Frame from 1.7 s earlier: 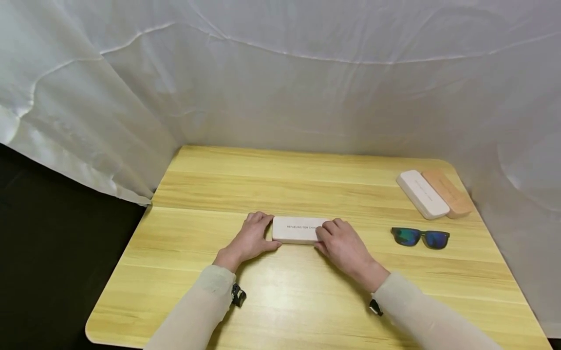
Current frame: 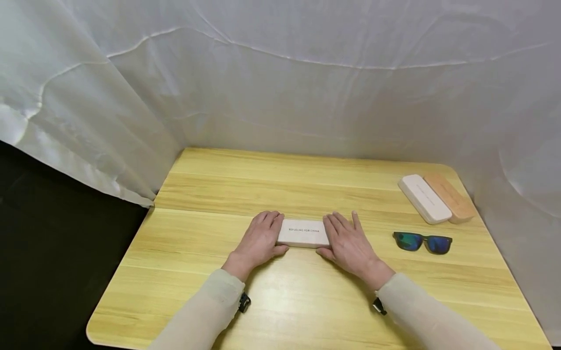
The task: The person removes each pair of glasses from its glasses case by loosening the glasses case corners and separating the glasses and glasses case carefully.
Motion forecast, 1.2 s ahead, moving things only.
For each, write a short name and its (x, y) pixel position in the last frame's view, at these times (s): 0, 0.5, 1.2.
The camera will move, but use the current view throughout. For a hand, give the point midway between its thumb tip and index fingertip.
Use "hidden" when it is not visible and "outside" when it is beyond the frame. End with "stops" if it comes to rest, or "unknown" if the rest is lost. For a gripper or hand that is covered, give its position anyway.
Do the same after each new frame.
pale pink glasses case: (303, 232) (303, 230) (289, 199)
left hand: (287, 230) (288, 227) (275, 198)
right hand: (323, 233) (322, 231) (306, 200)

